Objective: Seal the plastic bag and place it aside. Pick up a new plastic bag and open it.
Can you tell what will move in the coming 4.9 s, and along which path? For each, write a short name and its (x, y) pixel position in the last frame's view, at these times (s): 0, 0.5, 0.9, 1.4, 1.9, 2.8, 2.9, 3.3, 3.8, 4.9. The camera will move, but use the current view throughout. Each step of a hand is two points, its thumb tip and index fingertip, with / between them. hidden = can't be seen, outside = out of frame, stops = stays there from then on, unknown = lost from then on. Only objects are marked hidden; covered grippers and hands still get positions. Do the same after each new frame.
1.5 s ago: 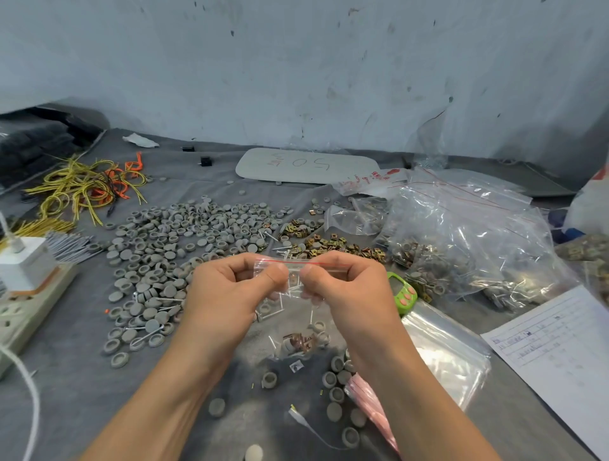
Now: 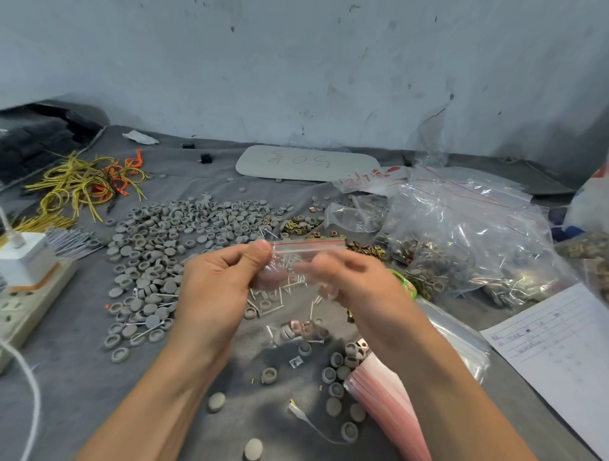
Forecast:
small zip bag filled with hardware: (300, 290) (324, 266) (411, 256) (462, 272) hidden hidden hidden hidden hidden hidden
clear zip bag with red seal: hidden hidden hidden hidden hidden hidden (424, 386) (455, 290) (411, 307) (327, 286)
left hand: (266, 239)/(284, 247) (310, 308)/(310, 281) (405, 294)/(394, 273) (445, 282)/(449, 239) (401, 368)/(407, 354) (412, 367)/(411, 369) (408, 358)/(410, 366) (417, 365)/(415, 354) (404, 386)/(420, 360) (304, 294)/(301, 294)
right hand: (297, 266)/(293, 262) (323, 277)/(317, 277) (410, 282)/(415, 277) (486, 305)/(460, 276) (403, 385)/(395, 318) (417, 357)/(392, 342) (412, 352)/(398, 360) (471, 299)/(465, 298) (490, 296)/(483, 292) (320, 302)/(322, 315)

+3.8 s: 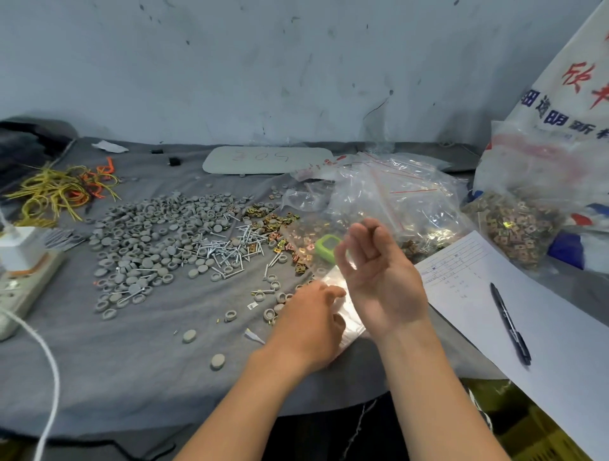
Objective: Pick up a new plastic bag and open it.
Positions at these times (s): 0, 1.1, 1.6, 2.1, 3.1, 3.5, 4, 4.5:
clear zip bag with red seal: (319, 242) (264, 238) (254, 278) (256, 289) (211, 248) (208, 246) (190, 248) (174, 231)
left hand: (333, 312)/(347, 294) (250, 247)/(245, 245) (269, 280)/(262, 278) (261, 275)/(263, 278) (218, 265)/(205, 242) (199, 258)/(203, 241) (223, 306)/(235, 268) (214, 286)/(229, 240)
right hand: (370, 229)/(361, 224) (257, 248)/(261, 258) (266, 267)/(260, 284) (267, 264)/(255, 285) (240, 255)/(234, 281) (218, 262)/(226, 271) (222, 274)/(218, 260) (216, 266)/(211, 271)

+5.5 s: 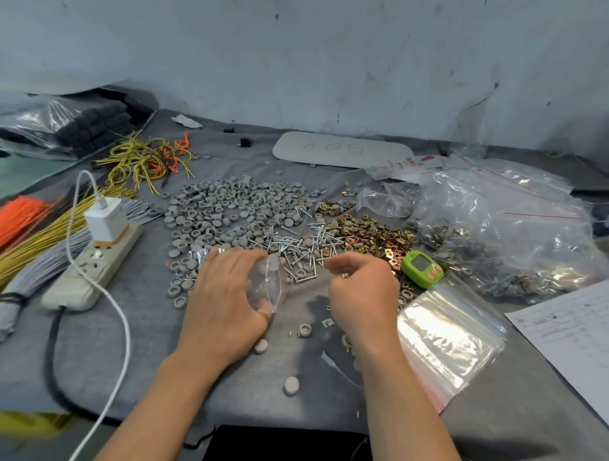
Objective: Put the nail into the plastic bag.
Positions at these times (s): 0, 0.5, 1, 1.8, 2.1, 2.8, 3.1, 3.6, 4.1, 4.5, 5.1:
clear zip bag with red seal: (265, 280) (252, 272) (260, 281) (261, 278) (260, 278) (261, 277) (264, 280) (260, 282) (264, 280) (267, 281) (260, 284)
left hand: (261, 304)/(264, 258) (248, 294)/(247, 245) (270, 296)/(259, 260) (278, 292)/(263, 259) (278, 294)/(265, 259) (279, 291)/(266, 259) (281, 293)/(266, 258) (278, 293)/(274, 271) (281, 293)/(270, 261) (279, 298)/(272, 262) (279, 294)/(277, 271)
right hand: (342, 287)/(321, 265) (296, 286)/(275, 273) (279, 278)/(274, 280) (361, 282)/(345, 277) (346, 299)/(339, 297) (332, 286)/(330, 298) (301, 269)/(294, 281) (267, 262)/(261, 272) (367, 288)/(358, 291) (348, 296)/(354, 295) (269, 282)/(252, 276)

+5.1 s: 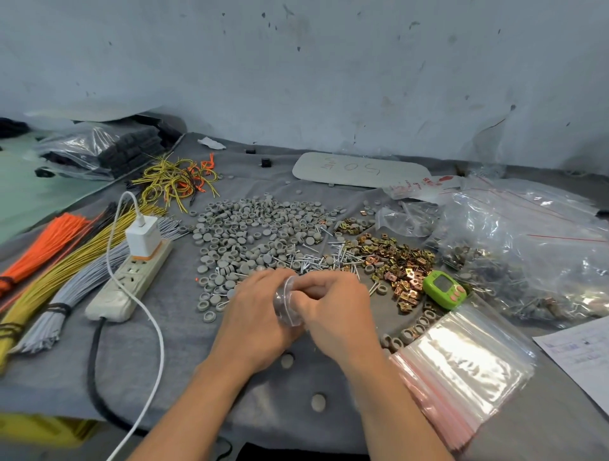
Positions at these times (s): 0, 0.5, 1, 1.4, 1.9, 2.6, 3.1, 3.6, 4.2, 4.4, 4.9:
silver nail: hidden hidden (362, 304) (335, 298) hidden hidden hidden hidden hidden hidden hidden
right hand: (295, 299)/(280, 292) (344, 273)/(333, 273) (367, 313)/(363, 308) (345, 297)/(346, 298) (288, 303)/(279, 300) (324, 354)/(328, 346) (300, 300)/(287, 300) (293, 294)/(287, 302) (324, 285)/(314, 281) (327, 283)/(325, 286) (318, 278)/(316, 282)

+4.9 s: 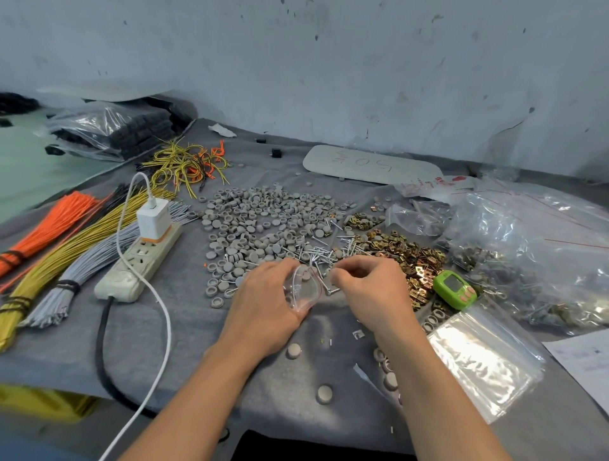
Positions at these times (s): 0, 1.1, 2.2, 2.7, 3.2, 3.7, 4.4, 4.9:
silver nail: (370, 322) (370, 322) (370, 322) (370, 322) hidden hidden (370, 328) (330, 291)
left hand: (315, 293)/(303, 278) (312, 299)/(306, 277) (305, 300)/(299, 287) (312, 298)/(302, 277) (314, 300)/(304, 280) (311, 297)/(305, 286) (316, 302)/(307, 280) (316, 306)/(307, 279)
right hand: (329, 270)/(327, 274) (343, 291)/(340, 300) (295, 293)/(288, 299) (378, 263)/(381, 274) (357, 300)/(368, 303) (294, 295)/(293, 300) (378, 320)/(376, 322) (338, 291)/(337, 298)

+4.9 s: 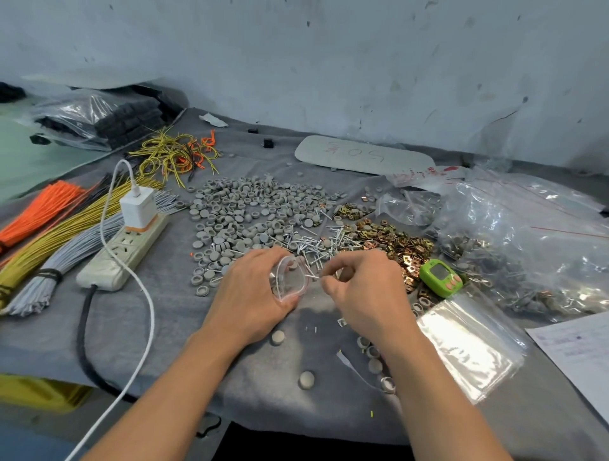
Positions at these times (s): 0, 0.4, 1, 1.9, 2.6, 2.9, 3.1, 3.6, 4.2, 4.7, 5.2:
right hand: (323, 279)/(321, 285) (282, 278)/(274, 281) (366, 296)/(345, 274) (345, 277)/(345, 285) (305, 275)/(288, 277) (369, 274)/(380, 284) (369, 285)/(368, 282) (280, 284)/(279, 289) (312, 265)/(316, 270) (333, 268)/(331, 275) (284, 284)/(282, 289)

